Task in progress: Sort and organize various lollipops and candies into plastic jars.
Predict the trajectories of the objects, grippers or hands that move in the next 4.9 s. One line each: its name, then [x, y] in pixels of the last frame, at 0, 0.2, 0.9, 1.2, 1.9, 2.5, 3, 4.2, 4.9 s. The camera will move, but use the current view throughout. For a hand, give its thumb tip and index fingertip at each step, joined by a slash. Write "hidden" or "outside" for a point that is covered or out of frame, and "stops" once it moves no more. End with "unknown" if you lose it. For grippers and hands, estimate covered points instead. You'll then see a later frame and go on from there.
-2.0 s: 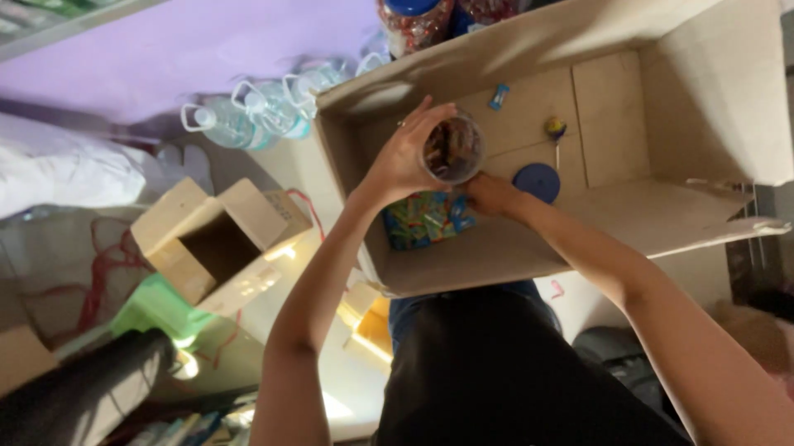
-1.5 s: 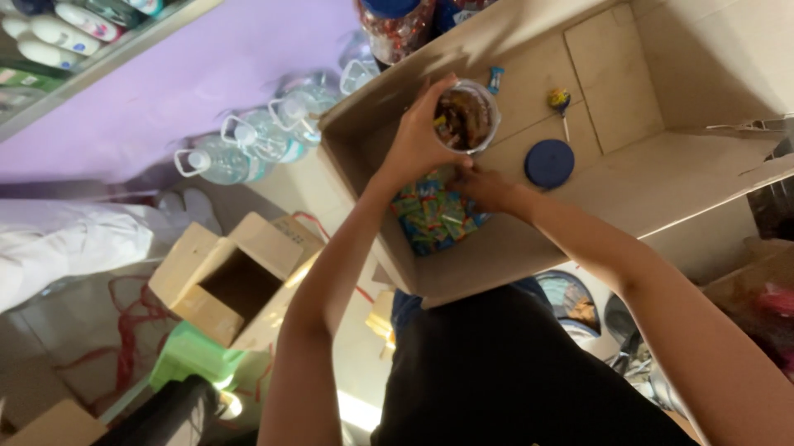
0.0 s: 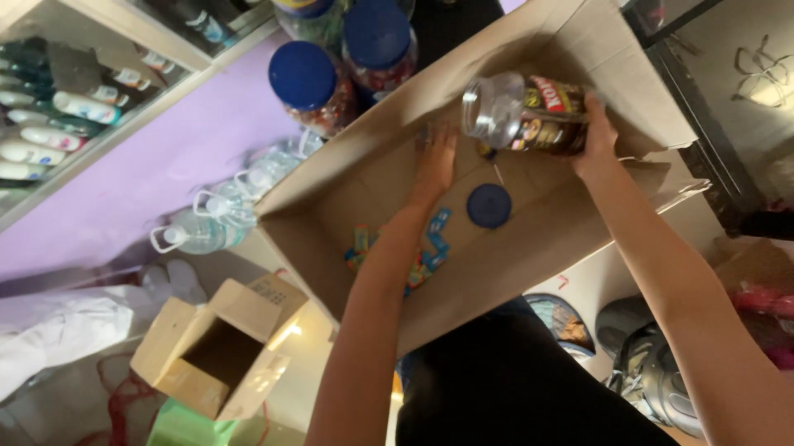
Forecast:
clear plastic Kopiko jar: [527, 114] [521, 129] [553, 92] [551, 91] [556, 84] [577, 68] [581, 67] [507, 127] [364, 178]
bunch of brown-wrapped candies: [558, 126] [544, 139] [501, 120] [469, 144] [467, 142] [459, 122] stops
yellow lollipop: [488, 152] [488, 152] [488, 152] [488, 152] [488, 152] [488, 152] [523, 184] [508, 195] [508, 195]
left hand: [447, 156]/[453, 127] [467, 165]/[464, 152] [430, 177]/[417, 149] [439, 181]/[426, 153] [473, 174]/[445, 135] [484, 169]/[445, 126] [514, 188]/[518, 185] [510, 191]/[465, 93] [390, 214]/[345, 145]
right hand: [593, 92]/[575, 94] [576, 104]/[575, 117] [556, 99]/[596, 85] [543, 107]/[583, 81] [549, 115]/[591, 84] [580, 102]/[626, 64] [584, 104]/[633, 64] [570, 82]/[520, 83] [424, 204]/[430, 206]

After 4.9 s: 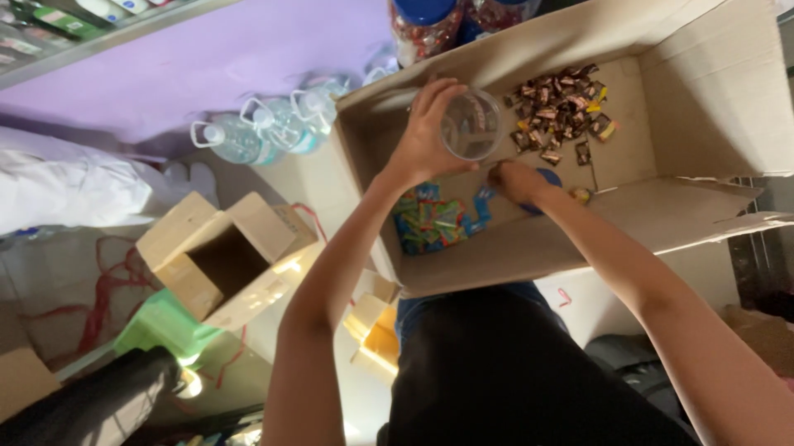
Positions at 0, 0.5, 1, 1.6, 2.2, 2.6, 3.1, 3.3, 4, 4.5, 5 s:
clear plastic Kopiko jar: [469, 126] [462, 121] [460, 127] [458, 123] [463, 134] [464, 136] [454, 124] [446, 123] [455, 138] [460, 142] [462, 145]
small bunch of blue-wrapped candies: [484, 196] [483, 180] [471, 177] [501, 159] [493, 126] [457, 142] [448, 135] [442, 133] [447, 143] [452, 148] [452, 150]
left hand: [479, 171]/[465, 86] [466, 166]/[454, 85] [455, 170]/[456, 86] [451, 169]/[455, 86] [449, 177]/[467, 98] [450, 180]/[470, 101] [449, 170]/[451, 91] [446, 169]/[438, 89] [455, 184]/[456, 103] [455, 190]/[461, 108] [453, 192]/[460, 111]
right hand: [490, 181]/[493, 185] [491, 187]/[484, 174] [487, 176]/[486, 160] [496, 163]/[497, 162] [488, 135]/[491, 117] [493, 131]/[492, 114] [484, 120]/[477, 106] [477, 131]/[461, 111] [482, 220]/[463, 205] [475, 226]/[454, 218] [487, 226]/[486, 225]

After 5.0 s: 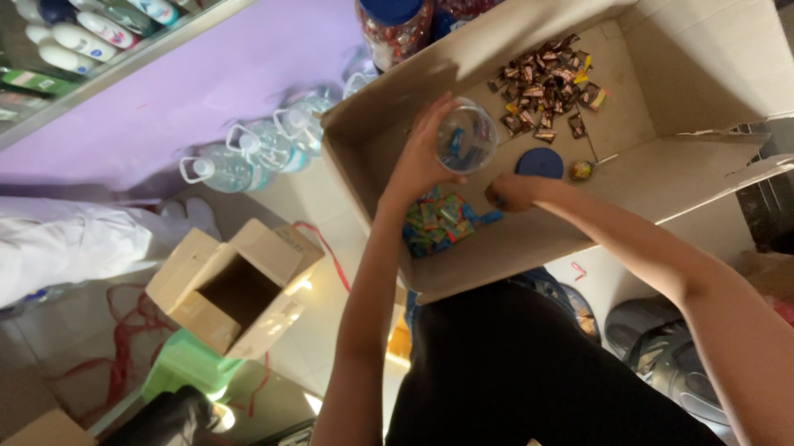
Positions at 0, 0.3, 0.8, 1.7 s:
blue-wrapped candy: [494, 198] [501, 126] [463, 142] [467, 149]
right hand: [500, 209]/[498, 208] [497, 151]/[487, 141] [500, 141]/[494, 129] [489, 230]/[490, 222]

